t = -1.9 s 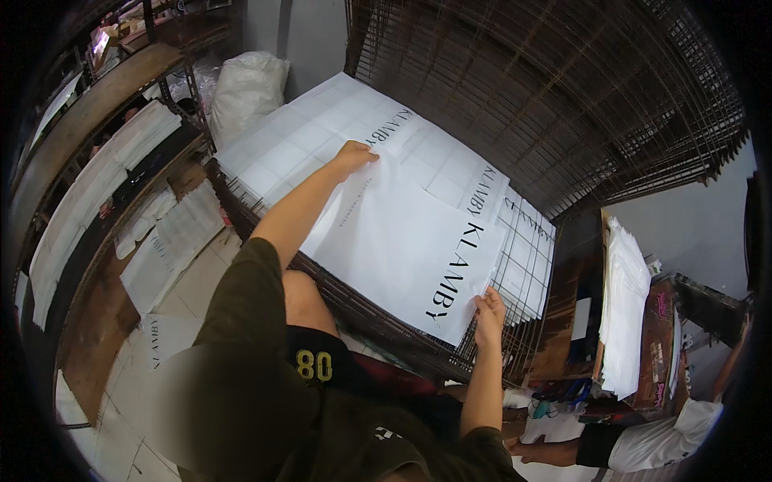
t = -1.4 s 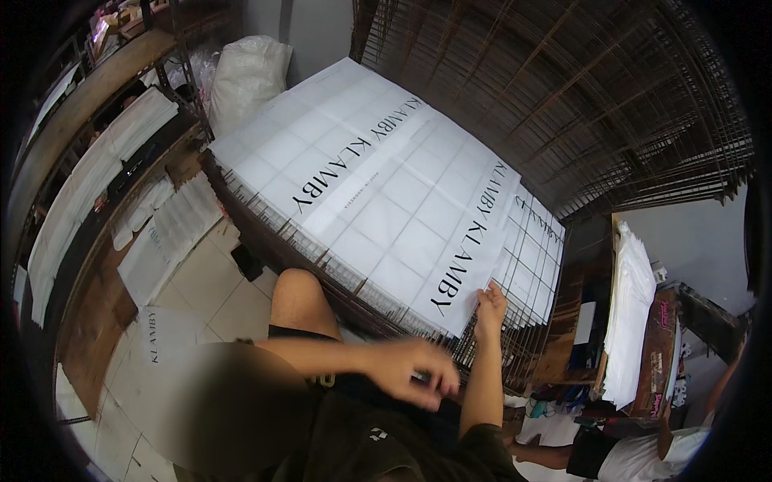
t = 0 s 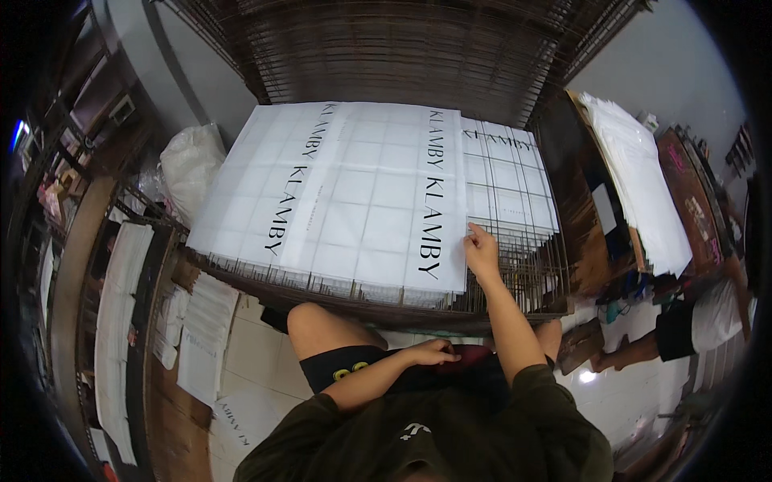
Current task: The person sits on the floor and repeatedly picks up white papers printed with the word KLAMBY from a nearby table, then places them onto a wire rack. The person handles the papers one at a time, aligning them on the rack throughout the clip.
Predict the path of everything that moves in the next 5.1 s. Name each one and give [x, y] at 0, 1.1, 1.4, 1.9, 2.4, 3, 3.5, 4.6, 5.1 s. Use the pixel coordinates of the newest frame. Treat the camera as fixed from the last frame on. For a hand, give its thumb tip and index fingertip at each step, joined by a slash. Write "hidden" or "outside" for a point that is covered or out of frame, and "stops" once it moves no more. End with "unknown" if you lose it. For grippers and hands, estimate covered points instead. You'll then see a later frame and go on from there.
white KLAMBY paper sheet: [376, 225] [401, 225] stops
white KLAMBY paper sheet: hidden hidden hidden hidden [703, 185] [642, 214] [647, 237] [516, 99] [513, 160]
left hand: [461, 359]/[450, 359] [451, 360]/[440, 353] [459, 365]/[452, 358] [488, 346]/[500, 351] [513, 358]/[519, 323] [560, 285]/[559, 291] [613, 244]/[611, 243] [467, 33]/[470, 36] [470, 189]/[465, 186]
right hand: [466, 240]/[469, 226] [559, 279]/[563, 276] [599, 319]/[562, 308] [505, 352]/[475, 359] [695, 281]/[677, 267] [675, 257]/[671, 252] [655, 304]/[649, 296] [615, 83]/[607, 80] [566, 206]/[563, 209]

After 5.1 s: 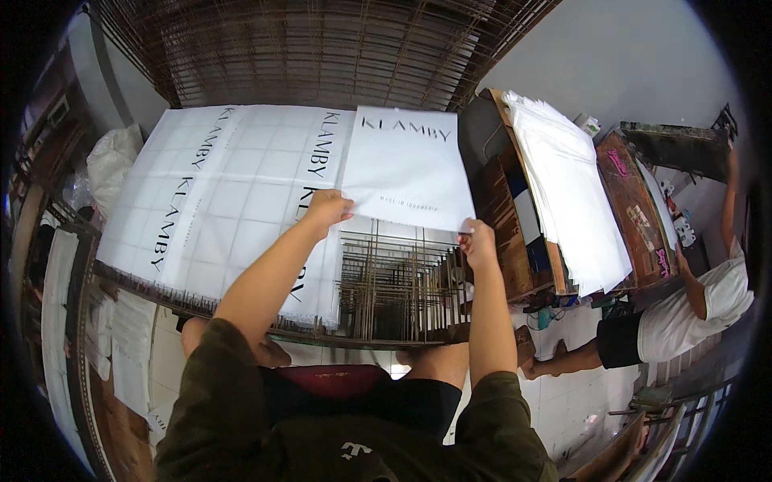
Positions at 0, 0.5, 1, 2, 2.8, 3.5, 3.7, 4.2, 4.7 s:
hinged wire rack shelf: [320, 42] [320, 42] [320, 42] [320, 42] [335, 6] [300, 223] [288, 212] stops
white KLAMBY paper sheet: hidden hidden hidden hidden hidden [689, 234] [689, 234] [621, 247] [659, 370]
left hand: [351, 201]/[348, 197] [368, 190]/[367, 176] [346, 209]/[338, 194] [343, 164]/[330, 125] [304, 7]/outside [301, 341]/[287, 326] [296, 349]/[281, 327] [410, 343]/[411, 316] [531, 204]/[539, 205]
right hand: [470, 218]/[467, 221] [459, 226]/[458, 225] [458, 226]/[460, 223] [473, 241]/[483, 236] [536, 338]/[536, 334] [615, 285]/[606, 282] [653, 273]/[629, 274] [595, 264]/[593, 257] [508, 294]/[522, 270]

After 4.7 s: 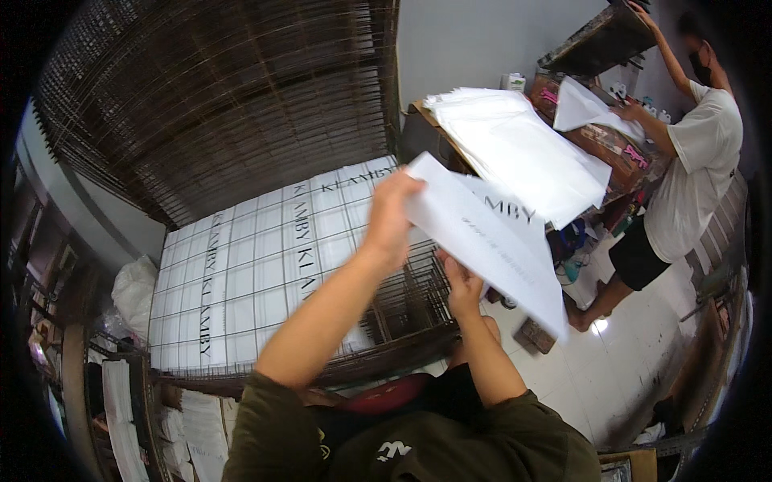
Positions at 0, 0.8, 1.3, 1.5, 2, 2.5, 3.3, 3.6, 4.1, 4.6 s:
white KLAMBY paper sheet: [489, 235] [172, 318] [147, 272] [147, 277] [169, 261] [187, 255] [191, 253] stops
left hand: [418, 182]/[431, 179] [163, 335]/[160, 331] [412, 410]/[403, 403] [408, 405]/[400, 398] [410, 399]/[415, 388] [391, 401]/[398, 393] [396, 400]/[405, 390] [396, 400]/[404, 390] [406, 405]/[404, 397] [412, 386]/[404, 392]
right hand: [467, 257]/[473, 232] [256, 190]/[222, 159] [80, 233]/[71, 242] [114, 192]/[105, 186] [209, 232]/[209, 218] [231, 228]/[232, 214] [235, 224]/[236, 213] [235, 222]/[238, 210] [265, 229]/[258, 217] [457, 226]/[455, 213]

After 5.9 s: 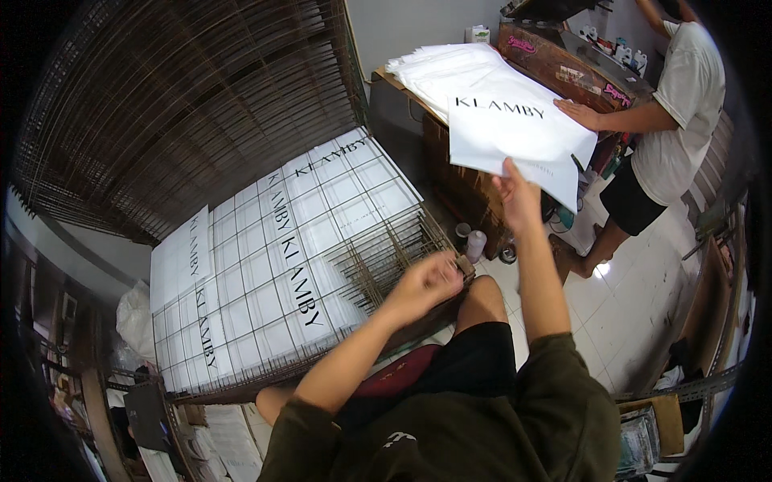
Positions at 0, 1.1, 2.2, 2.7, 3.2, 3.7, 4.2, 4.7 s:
white KLAMBY paper sheet: [513, 135] [283, 333] [242, 226] [244, 221] [248, 215] stops
left hand: [455, 287]/[454, 263] [231, 345]/[238, 326] [260, 421]/[279, 406] [260, 421]/[279, 406] [258, 421]/[276, 406] [357, 408]/[362, 391] outside [376, 393]/[384, 375]
right hand: [509, 161]/[508, 159] [396, 216]/[366, 190] [303, 182]/[298, 167] [304, 180]/[300, 168] [328, 181]/[321, 167] [515, 193]/[522, 170] [504, 199]/[519, 172] [498, 206]/[515, 174]

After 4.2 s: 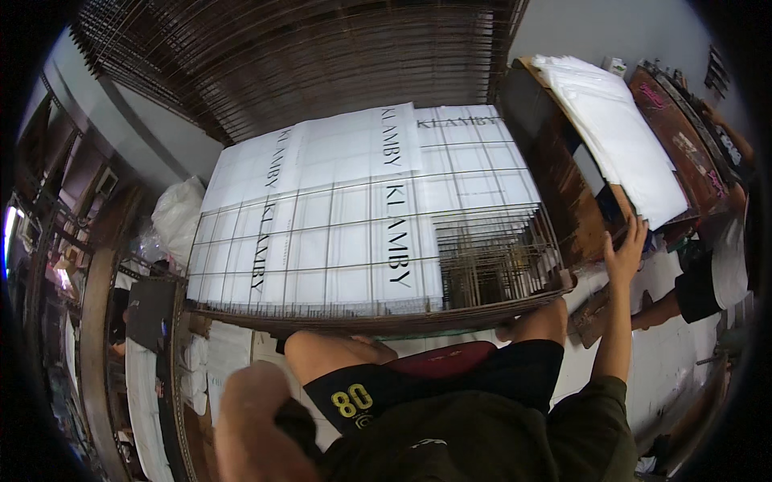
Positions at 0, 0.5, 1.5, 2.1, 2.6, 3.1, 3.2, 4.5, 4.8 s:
white KLAMBY paper sheet: hidden hidden [690, 163] [620, 189] [434, 248] [291, 277] [261, 277] [229, 260] [235, 256]
left hand: outside [439, 374]/[454, 358] [451, 367]/[441, 364] [618, 213]/[613, 213] [286, 137]/[325, 114] [249, 348]/[248, 342] [271, 367]/[269, 368] [457, 358]/[449, 354] [462, 355]/[458, 349]
right hand: [613, 233]/[635, 214] [607, 236]/[632, 214] [707, 181]/[688, 184] [630, 218]/[629, 210] [537, 234]/[510, 224] [308, 217]/[246, 188] [233, 228]/[183, 247] [278, 254]/[279, 225] [289, 250]/[291, 223]

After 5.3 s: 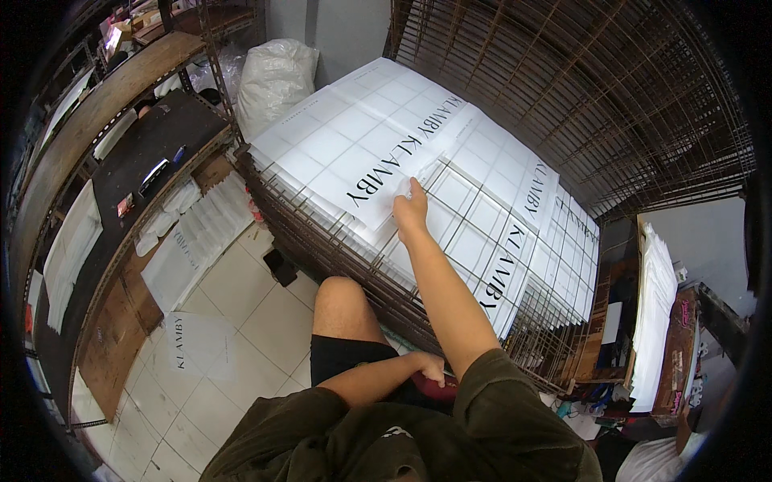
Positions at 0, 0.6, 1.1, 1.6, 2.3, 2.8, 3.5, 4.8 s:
white KLAMBY paper sheet: hidden hidden hidden hidden hidden hidden [693, 362] [573, 318]
left hand: [441, 386]/[429, 379] [439, 387]/[432, 379] [440, 386]/[430, 375] [430, 382]/[417, 372] [421, 371]/[406, 363] [420, 367]/[405, 360] [419, 367]/[403, 360] [689, 260]/[684, 266]
right hand: [401, 201]/[414, 181] [399, 200]/[414, 184] [545, 277]/[562, 260] [610, 371]/[623, 369] [605, 372]/[612, 372] [604, 368]/[612, 369] [672, 402]/[654, 390] [601, 360]/[594, 331]

